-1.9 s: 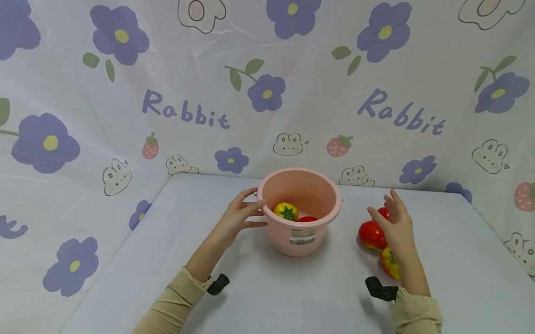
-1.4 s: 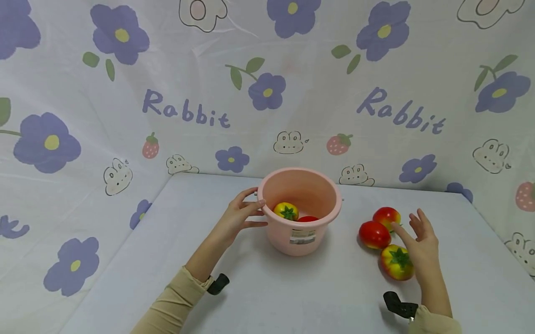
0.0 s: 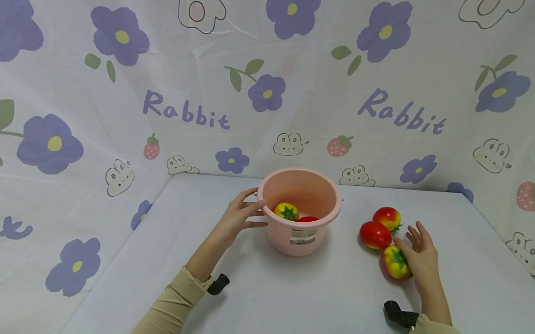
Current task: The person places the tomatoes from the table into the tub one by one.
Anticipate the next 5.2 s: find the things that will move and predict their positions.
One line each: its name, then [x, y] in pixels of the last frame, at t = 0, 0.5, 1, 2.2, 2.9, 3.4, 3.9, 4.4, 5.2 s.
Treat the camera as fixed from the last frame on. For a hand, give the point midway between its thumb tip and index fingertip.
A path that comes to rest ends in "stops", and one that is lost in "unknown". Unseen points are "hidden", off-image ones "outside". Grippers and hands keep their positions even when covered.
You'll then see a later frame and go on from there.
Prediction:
yellow-topped tomato with green leaves: [397, 263] [396, 262] [399, 260] [389, 222] [364, 196] [342, 182] [315, 177] [297, 177] [281, 209]
right hand: [399, 222] [399, 223] [403, 220] [394, 185] [368, 159] [346, 145] [320, 141] [300, 141] [306, 147]

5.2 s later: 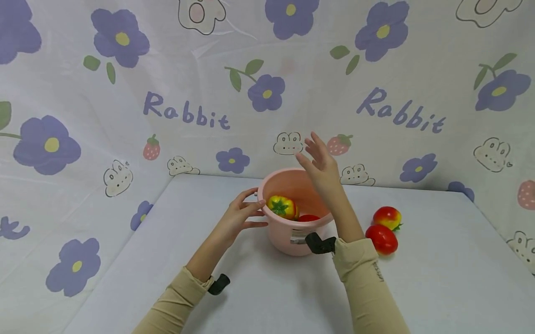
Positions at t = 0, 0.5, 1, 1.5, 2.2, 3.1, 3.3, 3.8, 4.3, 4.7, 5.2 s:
red tomato: [382, 239] [382, 239] [382, 239] [382, 239] [382, 239] [382, 239] [380, 240] [381, 239] [387, 238] [391, 232] [384, 214]
right hand: [305, 146] [322, 156] [333, 164] [350, 176] [372, 194] [387, 215] [386, 217] [384, 218] [388, 215] [391, 208] [385, 192]

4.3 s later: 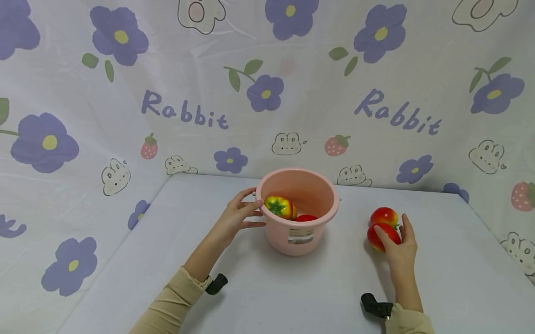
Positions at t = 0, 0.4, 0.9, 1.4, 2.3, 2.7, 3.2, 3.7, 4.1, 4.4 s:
red tomato: [384, 238] [388, 232] [381, 214] [372, 194] [345, 168] [331, 166] [315, 163] [304, 170] [306, 215] [306, 215]
right hand: [385, 215] [387, 208] [382, 193] [372, 175] [346, 151] unknown

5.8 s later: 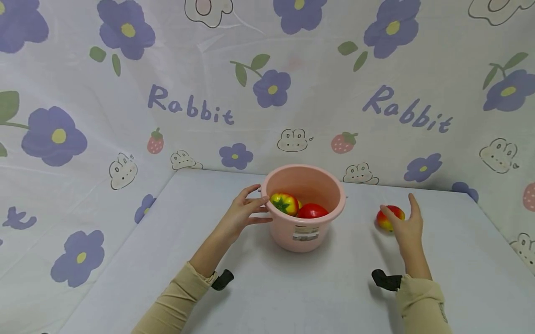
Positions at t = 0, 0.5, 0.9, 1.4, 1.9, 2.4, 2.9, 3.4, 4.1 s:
red and yellow tomato: [390, 219] [391, 218] [391, 219] [390, 217] [385, 203] [378, 181] [365, 158] [340, 149] [313, 151]
right hand: [391, 196] [387, 205] [389, 208] [388, 205] [384, 192] [377, 171] [362, 151] [338, 141] [312, 142]

